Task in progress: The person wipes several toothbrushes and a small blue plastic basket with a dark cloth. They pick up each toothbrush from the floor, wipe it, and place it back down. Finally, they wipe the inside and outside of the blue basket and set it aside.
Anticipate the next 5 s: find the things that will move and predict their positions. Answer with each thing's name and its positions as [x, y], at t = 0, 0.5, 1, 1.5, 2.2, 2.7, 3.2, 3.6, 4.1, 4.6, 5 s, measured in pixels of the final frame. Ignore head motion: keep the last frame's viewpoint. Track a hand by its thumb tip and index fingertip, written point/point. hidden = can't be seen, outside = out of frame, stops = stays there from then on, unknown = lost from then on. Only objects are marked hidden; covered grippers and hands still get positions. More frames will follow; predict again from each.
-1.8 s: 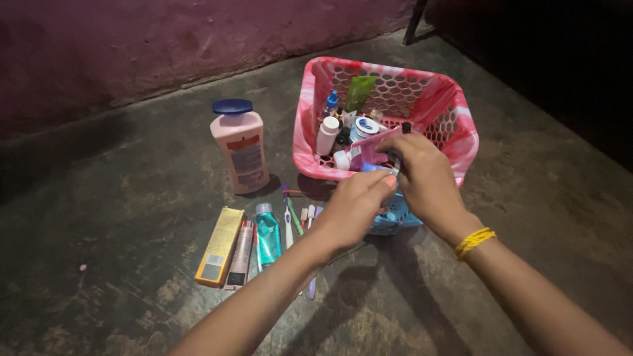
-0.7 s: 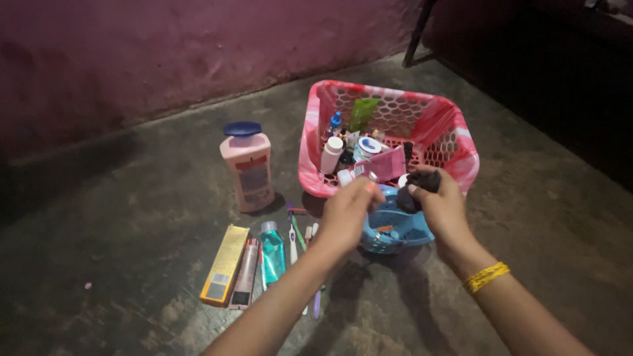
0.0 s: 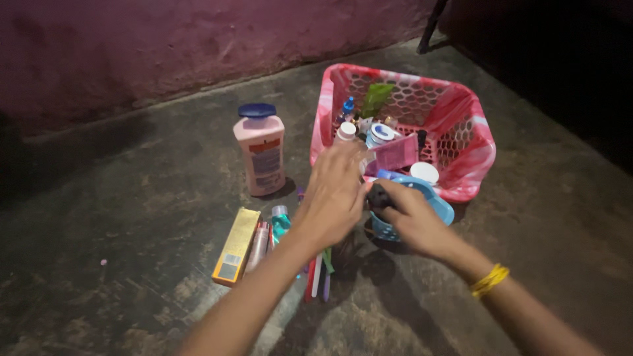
dark cloth: [379, 198] [377, 179] [385, 197] [397, 205] [420, 189] [411, 190] [453, 220] [409, 232] [423, 227] [435, 198] [467, 141]
metal tongue cleaner with green handles: hidden hidden hidden hidden [431, 206] [472, 203] [355, 234] [345, 205] [364, 232] stops
metal tongue cleaner with orange handles: [391, 216] [391, 216] [391, 216] [391, 216] [391, 216] [391, 216] [391, 216] [391, 216] [391, 216] [404, 214] [418, 166]
left hand: [366, 184]/[358, 165] [369, 172]/[371, 173] [379, 187]/[381, 183] [385, 202]/[385, 201] [414, 215]/[407, 222] [397, 222]/[392, 224] [324, 215]/[317, 221] [345, 217]/[343, 212] [350, 242]/[330, 204] [398, 213]/[400, 178] [399, 139]/[403, 141]
right hand: [384, 213]/[372, 195] [384, 195]/[376, 164] [397, 209]/[386, 181] [408, 218]/[388, 191] [416, 196]/[400, 179] [411, 195]/[399, 177] [453, 228]/[442, 203] [413, 249]/[408, 225] [427, 244]/[427, 208] [439, 211]/[433, 186] [435, 150]/[439, 141]

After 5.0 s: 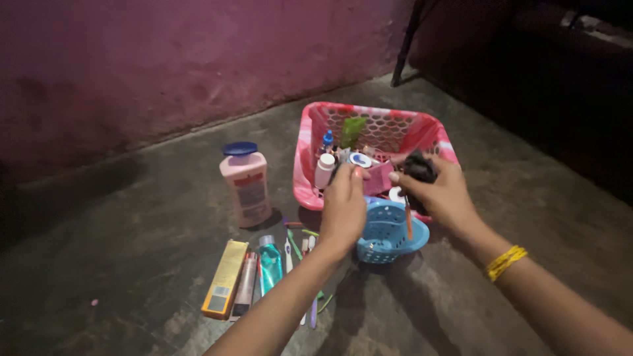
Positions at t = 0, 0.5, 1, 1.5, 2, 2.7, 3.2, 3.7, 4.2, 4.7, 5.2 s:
dark cloth: [419, 170] [427, 200] [430, 190] [391, 183] [418, 192] [363, 192] [383, 185] [393, 183] [396, 182] [440, 173] [382, 203]
metal tongue cleaner with orange handles: [386, 193] [391, 183] [396, 173] [373, 194] [379, 210] [358, 212] hidden hidden hidden [392, 192] [380, 161]
left hand: [362, 171]/[366, 172] [369, 226]/[354, 212] [391, 191]/[384, 182] [356, 166]/[365, 172] [362, 169]/[373, 192] [351, 176]/[356, 186] [380, 194]/[379, 205] [399, 208]/[400, 225] [400, 210]/[400, 217] [377, 180]/[387, 192] [371, 179]/[357, 158]
right hand: [394, 178]/[397, 171] [422, 209]/[412, 186] [431, 198]/[417, 177] [387, 193]/[385, 174] [404, 196]/[406, 181] [373, 206]/[361, 164] [393, 197]/[378, 182] [404, 203]/[386, 175] [404, 206]/[389, 174] [438, 181]/[434, 156] [383, 214]/[372, 187]

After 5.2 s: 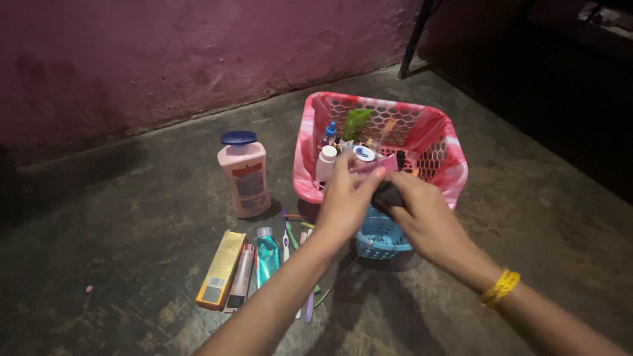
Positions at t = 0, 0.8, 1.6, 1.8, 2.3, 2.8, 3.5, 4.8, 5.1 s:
dark cloth: [387, 196] [405, 196] [430, 179] [421, 189] [405, 175] [404, 179] [404, 195] [375, 281] [379, 285]
metal tongue cleaner with orange handles: [388, 150] [389, 203] [388, 189] [385, 199] [403, 202] [402, 200] [403, 206] [324, 271] [326, 291]
left hand: [376, 169]/[362, 146] [384, 209]/[380, 199] [367, 203]/[362, 211] [369, 219]/[359, 212] [408, 211]/[402, 206] [409, 207]/[414, 210] [399, 209]/[400, 215] [355, 250]/[353, 246] [377, 252]/[370, 246]
right hand: [387, 208]/[377, 179] [413, 210]/[401, 187] [443, 190]/[422, 163] [425, 203]/[412, 175] [407, 182]/[400, 164] [406, 188]/[397, 172] [397, 212]/[386, 181] [371, 287]/[359, 257] [378, 294]/[368, 258]

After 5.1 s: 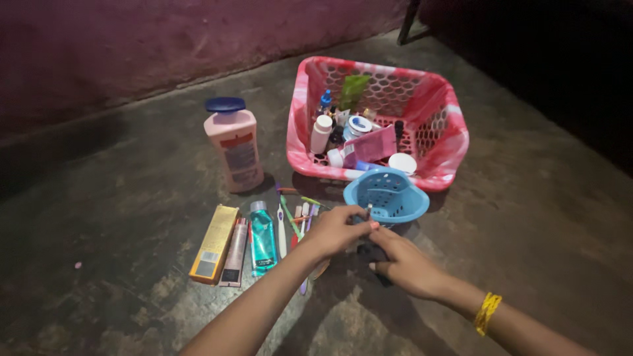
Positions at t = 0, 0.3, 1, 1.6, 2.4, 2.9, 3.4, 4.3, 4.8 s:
dark cloth: [375, 259] [397, 230] [398, 187] [406, 191] [395, 162] [400, 174] [351, 198] [418, 172] [427, 152]
plain steel tongue cleaner: [368, 212] [359, 200] [402, 199] [399, 188] [404, 177] [353, 155] [353, 169] [385, 157] [424, 175]
left hand: [374, 227]/[366, 221] [361, 207]/[362, 205] [394, 207]/[393, 221] [393, 197]/[394, 208] [405, 184]/[406, 191] [350, 153]/[356, 152] [361, 146]/[361, 145] [354, 172]/[348, 173] [417, 196]/[409, 200]
right hand: [374, 269]/[364, 232] [393, 235]/[382, 214] [404, 199]/[390, 176] [400, 196]/[396, 176] [393, 174]/[388, 155] [393, 174]/[393, 154] [338, 197]/[335, 192] [423, 183]/[406, 169] [429, 161]/[421, 142]

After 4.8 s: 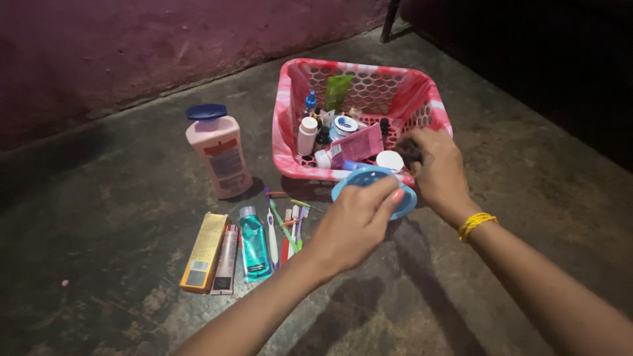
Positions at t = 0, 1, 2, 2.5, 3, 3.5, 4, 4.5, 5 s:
dark cloth: [408, 151] [401, 165] [379, 178] [382, 176] [421, 192] [375, 212] [360, 199] [393, 217] [405, 183]
small blue plastic basket: [374, 194] [374, 194] [374, 194] [374, 194] [374, 194] [374, 194] [366, 189] [396, 193] [339, 151]
plain steel tongue cleaner: [405, 175] [395, 192] [361, 191] [365, 210] [274, 182] [301, 198] [298, 207] [294, 220] [287, 244]
left hand: [397, 196]/[391, 201] [387, 206]/[377, 213] [363, 209]/[356, 215] [371, 248]/[363, 247] [279, 221]/[274, 218] [320, 221]/[314, 212] [351, 236]/[327, 174] [356, 208]/[373, 165] [325, 192]/[310, 132]
right hand: [411, 160]/[401, 142] [401, 165]/[388, 150] [374, 180]/[369, 171] [386, 181]/[378, 174] [431, 193]/[427, 174] [380, 231]/[376, 210] [388, 229]/[386, 217] [367, 205]/[362, 192] [420, 175]/[405, 151]

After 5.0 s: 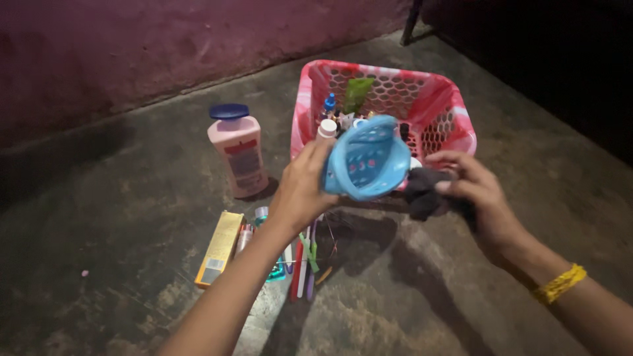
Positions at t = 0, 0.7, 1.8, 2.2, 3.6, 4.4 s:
dark cloth: [429, 193] [357, 159] [370, 166] [419, 141] [403, 129] [371, 139]
small blue plastic basket: [367, 160] [330, 162] [340, 159] [373, 164] [384, 165] [341, 124]
left hand: [347, 198]/[335, 139] [332, 149]/[338, 157] [329, 144]/[334, 157] [353, 154]/[325, 149] [383, 224]/[365, 127] [319, 110]/[355, 114]
right hand: [445, 186]/[430, 161] [361, 175]/[358, 142] [378, 167]/[387, 139] [415, 143]/[404, 142] [405, 130]/[407, 122] [373, 165]/[381, 120]

